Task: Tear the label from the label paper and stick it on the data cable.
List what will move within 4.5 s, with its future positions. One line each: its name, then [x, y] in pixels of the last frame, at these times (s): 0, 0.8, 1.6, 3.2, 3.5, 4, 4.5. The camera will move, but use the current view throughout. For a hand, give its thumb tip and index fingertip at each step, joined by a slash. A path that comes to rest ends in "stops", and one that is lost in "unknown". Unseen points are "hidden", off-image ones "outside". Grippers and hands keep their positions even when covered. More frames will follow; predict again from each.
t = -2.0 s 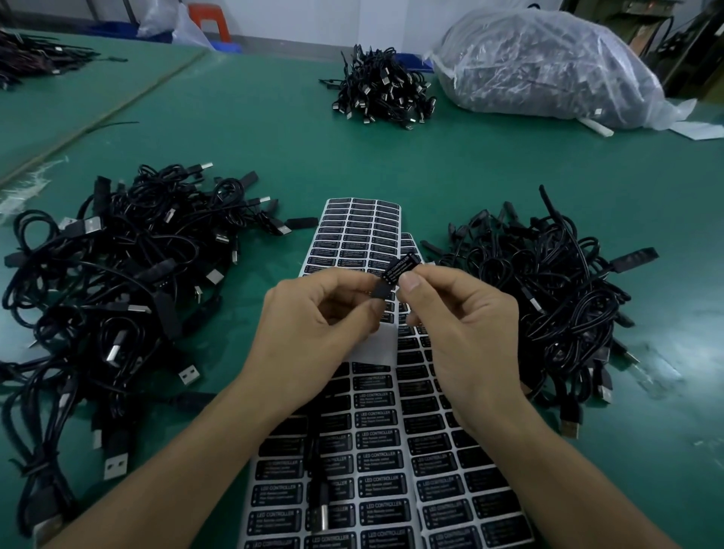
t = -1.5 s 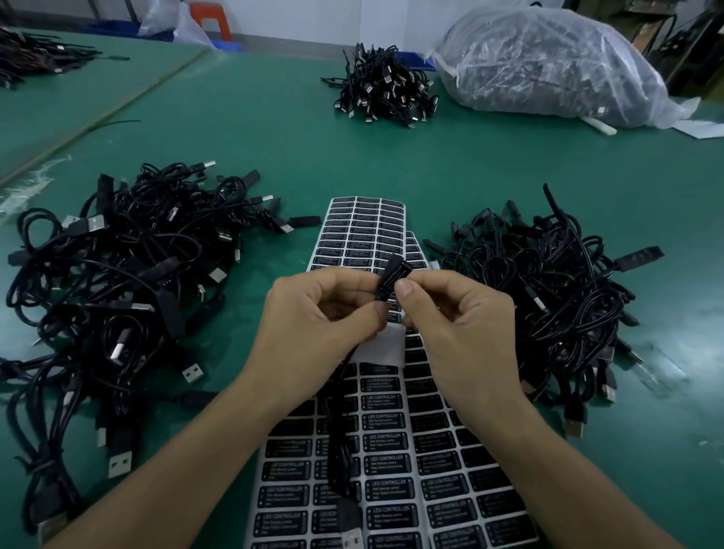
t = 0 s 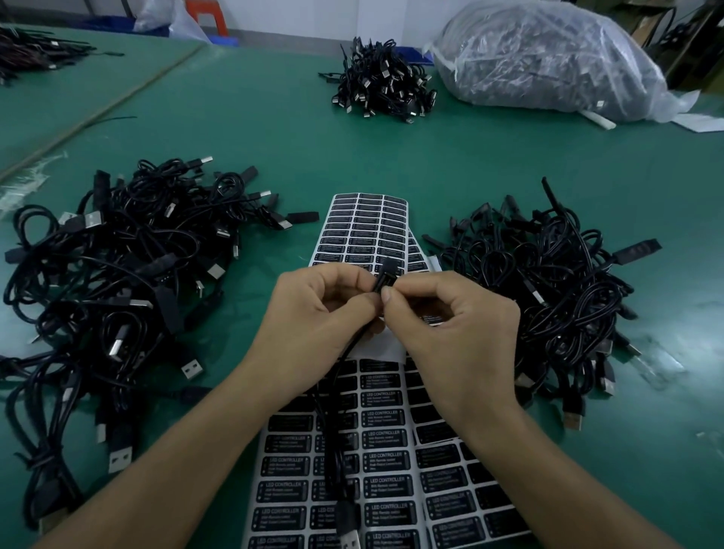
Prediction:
black USB data cable: [329, 419] [331, 422] [342, 387] [468, 305] [468, 306] hidden hidden
black USB data cable: hidden hidden hidden hidden hidden [496, 237] [332, 234]
small black label: [386, 278] [401, 274] [301, 230] hidden hidden hidden hidden
left hand: [379, 299]/[386, 301] [389, 302]/[394, 297] [322, 232]/[317, 242] [247, 218]/[235, 202] [249, 209]/[225, 202] [447, 212]/[465, 198] [267, 167]/[290, 164]
right hand: [387, 291]/[383, 286] [379, 282]/[398, 265] [336, 330]/[343, 296] [443, 278]/[433, 267] [444, 280]/[433, 265] [400, 308]/[427, 256] [372, 322]/[358, 321]

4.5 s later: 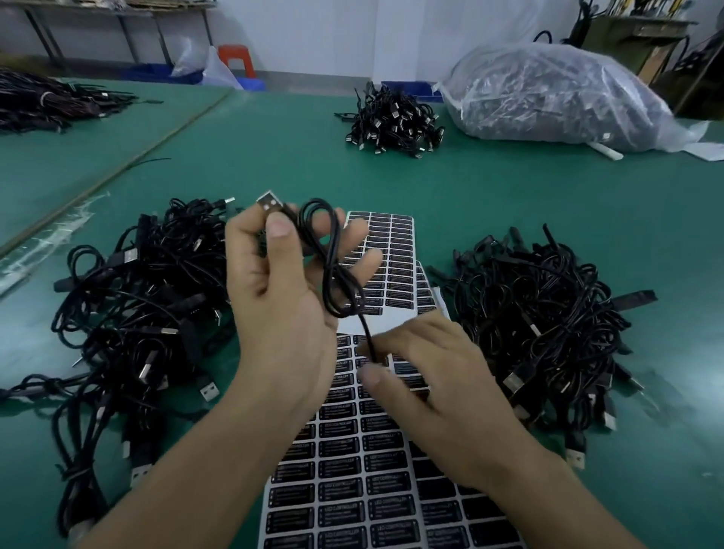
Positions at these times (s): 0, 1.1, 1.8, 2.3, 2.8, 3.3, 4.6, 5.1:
black USB data cable: [335, 272] [395, 327] [388, 306] [351, 286] [368, 306] [369, 314] [299, 281] [318, 285]
small black label: hidden hidden hidden hidden hidden [365, 345] [365, 325] [372, 335]
partly used sheet of black labels: [385, 266] [385, 266] [362, 263] [370, 268] [369, 282] [365, 285] [368, 298] [362, 293]
left hand: [279, 215]/[298, 213] [378, 313]/[374, 343] [371, 305]/[365, 330] [365, 302]/[353, 318] [402, 351]/[363, 326] [400, 344]/[359, 329] [342, 311]/[299, 318] [361, 325]/[318, 320]
right hand: [369, 353]/[359, 351] [398, 331]/[397, 293] [378, 320]/[389, 265] [399, 322]/[396, 282] [413, 328]/[404, 290] [393, 326]/[394, 291] [398, 348]/[385, 311] [363, 355]/[389, 333]

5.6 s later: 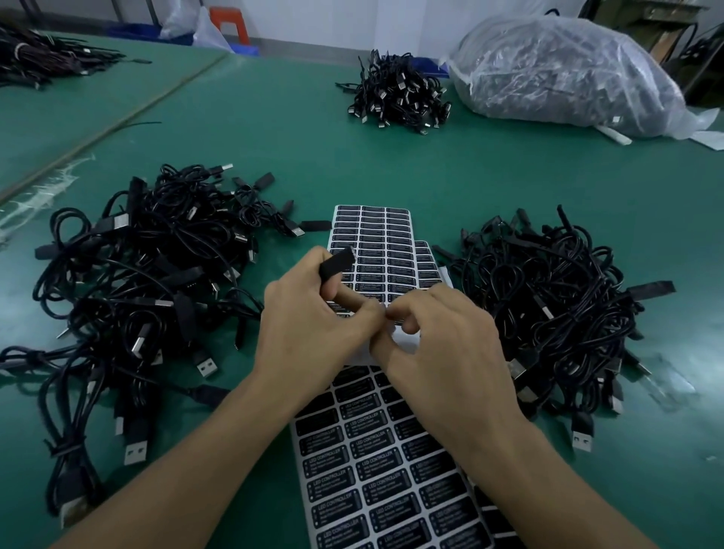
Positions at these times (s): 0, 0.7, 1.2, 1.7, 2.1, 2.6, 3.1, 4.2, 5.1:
black USB data cable: [335, 264] [364, 259] [398, 281] [400, 285] [399, 291] stops
small black label: [387, 314] [413, 275] [411, 272] [413, 272] [409, 275] stops
left hand: [374, 305]/[329, 299] [349, 262]/[358, 299] [391, 284]/[416, 272] [403, 299]/[408, 259] [408, 308]/[422, 268] [407, 307]/[416, 280] [403, 305]/[411, 285] [399, 307]/[408, 289] [403, 310]/[399, 292]
right hand: [376, 330]/[387, 324] [414, 280]/[415, 283] [416, 278]/[410, 276] [426, 281]/[414, 280] [412, 280]/[408, 282] stops

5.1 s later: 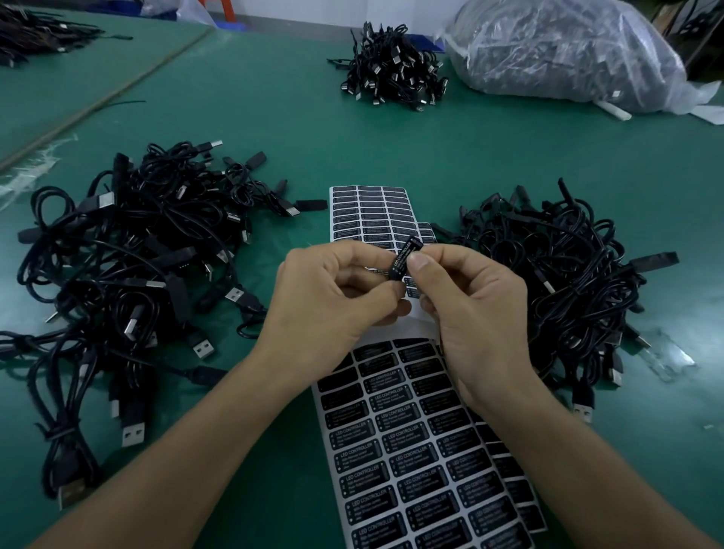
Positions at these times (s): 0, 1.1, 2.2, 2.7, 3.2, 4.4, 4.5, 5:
black USB data cable: [397, 269] [403, 257] [404, 268] [388, 236] [374, 269] [491, 290] [488, 292] hidden
black USB data cable: hidden hidden hidden hidden hidden [235, 278] [232, 281] [299, 213]
small black label: [406, 255] [409, 251] [406, 264] [395, 233] hidden hidden hidden hidden
left hand: [402, 287]/[399, 268] [399, 271]/[402, 277] [409, 276]/[407, 288] [378, 225]/[380, 219] [242, 168]/[252, 197] [199, 242]/[198, 206] [190, 235]/[199, 209] [246, 161]/[267, 139]
right hand: [409, 257]/[406, 262] [411, 261]/[406, 266] [423, 250]/[405, 261] [380, 284]/[380, 239] [381, 280]/[375, 259] [463, 265]/[457, 245] [460, 268]/[453, 248] [377, 320]/[389, 246]

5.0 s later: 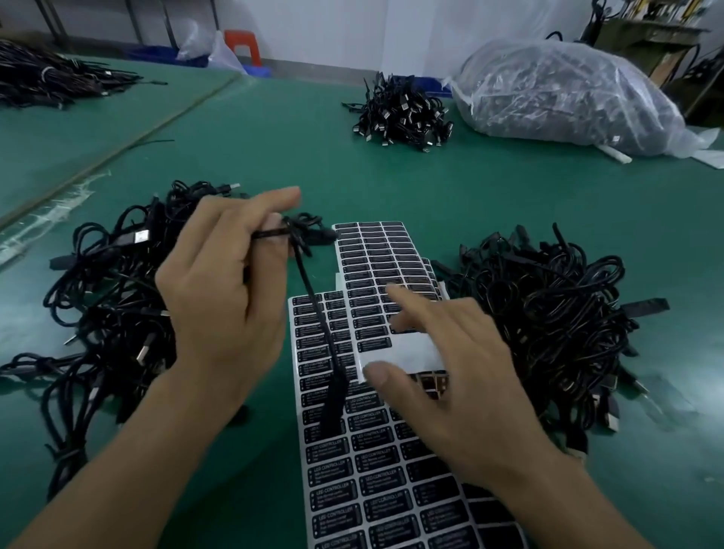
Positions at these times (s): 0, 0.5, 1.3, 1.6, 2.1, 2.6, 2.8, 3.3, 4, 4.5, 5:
black USB data cable: [303, 255] [327, 262] [367, 288] [380, 297] [356, 295] [360, 303] [364, 306] [377, 315] [359, 296] [331, 277] [326, 274]
partly used sheet of black labels: [385, 283] [385, 283] [385, 283] [385, 283] [374, 271] [370, 265] [379, 273] [376, 275] [370, 272] [389, 287] [378, 302]
left hand: [259, 210]/[278, 190] [294, 234]/[311, 206] [387, 311]/[374, 337] [374, 303]/[359, 333] [390, 352]/[357, 326] [402, 359]/[355, 336] [398, 349]/[363, 338] [387, 334]/[360, 342] [380, 340]/[355, 333] [350, 316]/[312, 323] [357, 309]/[311, 316]
right hand: [371, 357]/[386, 285] [359, 376]/[353, 296] [380, 330]/[376, 322] [404, 319]/[422, 275] [378, 344]/[404, 265] [401, 342]/[416, 273] [403, 338]/[421, 278] [393, 337]/[413, 289] [392, 336]/[410, 291] [392, 345]/[440, 259] [347, 400]/[382, 337]

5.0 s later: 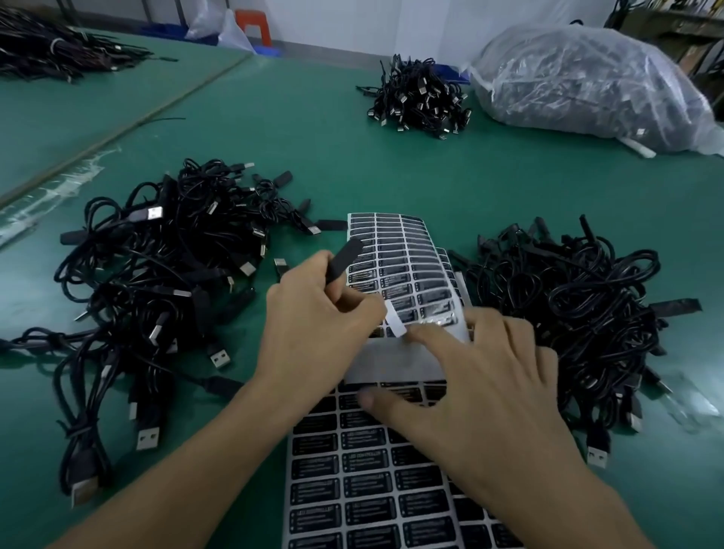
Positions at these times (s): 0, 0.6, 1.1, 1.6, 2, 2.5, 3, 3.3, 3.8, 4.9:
black USB data cable: [344, 258] [352, 261] [359, 263] [374, 263] [412, 291] [413, 301] stops
small black label: [394, 318] [401, 323] [412, 296] [429, 287] [427, 280] [434, 281] [427, 287] [426, 288] stops
partly used sheet of black labels: [399, 289] [391, 261] stops
left hand: [374, 296]/[328, 301] [386, 312]/[336, 308] [395, 298]/[355, 310] [376, 275]/[388, 314] [407, 288]/[378, 336] [415, 308]/[423, 280] [420, 320]/[433, 283] [420, 322]/[431, 288] [422, 323]/[425, 293] [416, 315]/[423, 304]
right hand: [364, 388]/[399, 325] [391, 335]/[418, 325] [412, 308]/[405, 320] [427, 291]/[422, 298] [427, 290]/[421, 287] [432, 289]/[428, 290] [428, 296]/[420, 297] [426, 297]/[419, 301] [424, 300]/[422, 305] [424, 301]/[427, 306]

